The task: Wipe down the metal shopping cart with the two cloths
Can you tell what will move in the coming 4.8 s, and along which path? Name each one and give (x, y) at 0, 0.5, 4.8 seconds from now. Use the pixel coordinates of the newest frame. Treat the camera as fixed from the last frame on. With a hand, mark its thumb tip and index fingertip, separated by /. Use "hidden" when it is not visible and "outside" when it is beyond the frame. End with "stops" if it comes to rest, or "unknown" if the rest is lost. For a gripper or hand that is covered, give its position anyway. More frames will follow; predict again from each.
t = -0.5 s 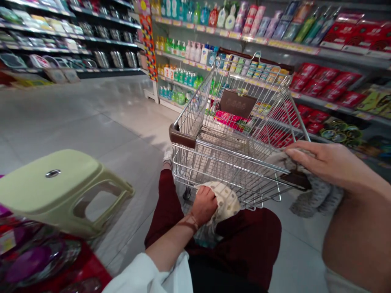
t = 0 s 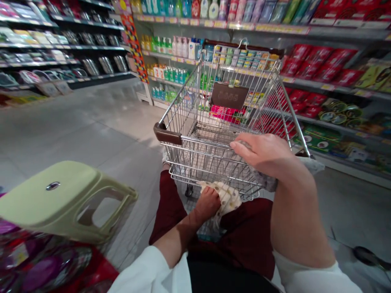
cream polka-dot cloth: (224, 196) (210, 191) hidden
grey dotted cloth: (272, 173) (304, 169) (305, 167)
left hand: (221, 201)/(221, 198) (209, 190)/(210, 185) unknown

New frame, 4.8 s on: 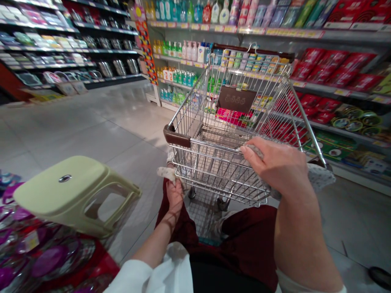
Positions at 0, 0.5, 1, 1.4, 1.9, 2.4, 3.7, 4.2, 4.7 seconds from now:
cream polka-dot cloth: hidden hidden hidden (189, 186) (199, 187) (211, 191) (242, 200) (255, 201) hidden

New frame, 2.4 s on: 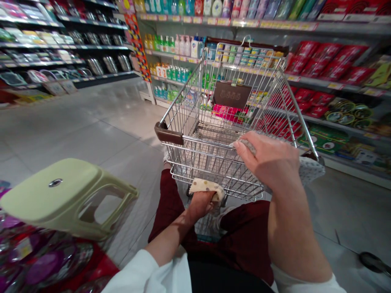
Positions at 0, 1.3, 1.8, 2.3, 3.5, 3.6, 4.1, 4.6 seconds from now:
metal shopping cart: (224, 129) (224, 130) (225, 130) (225, 130) (229, 124) (228, 124) (232, 124) (236, 128)
cream polka-dot cloth: (207, 189) (238, 196) (251, 197) hidden (206, 165) (206, 166) (210, 167) (177, 98)
grey dotted cloth: (308, 168) (306, 168) (306, 168) (305, 167) (307, 169) (308, 170) (314, 85) (298, 86)
left hand: (210, 203)/(214, 196) (242, 210)/(245, 203) (261, 210)/(264, 200) unknown
right hand: (236, 144)/(243, 145) (235, 142)/(242, 144) (235, 142)/(242, 144) (237, 143)/(242, 143) (241, 149)/(245, 150) (244, 151)/(246, 149) (293, 35)/(297, 26) unknown

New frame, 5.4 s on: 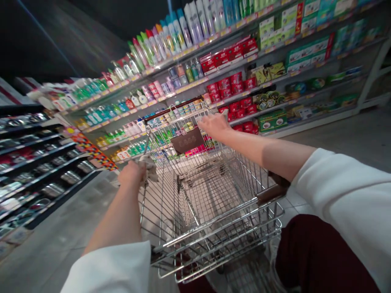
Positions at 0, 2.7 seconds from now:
grey dotted cloth: (214, 128) (226, 139)
right hand: (207, 128)/(203, 128) (217, 141)/(215, 141)

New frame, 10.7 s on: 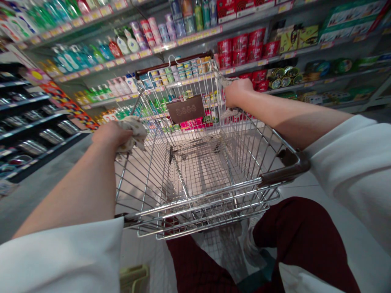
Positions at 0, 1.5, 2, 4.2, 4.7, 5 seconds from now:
metal shopping cart: (195, 151) (196, 150) (196, 151) (191, 161) (195, 165) (197, 162)
cream polka-dot cloth: (133, 133) (133, 133) (133, 133) (129, 135) (116, 165) (103, 197)
grey dotted cloth: (231, 104) (231, 104) (231, 105) (255, 160) (255, 150) (251, 147)
right hand: (227, 101)/(229, 93) (224, 102)/(230, 92) (224, 101)/(232, 92) (273, 145)/(268, 162) (266, 141)/(262, 155) (263, 138)/(258, 150)

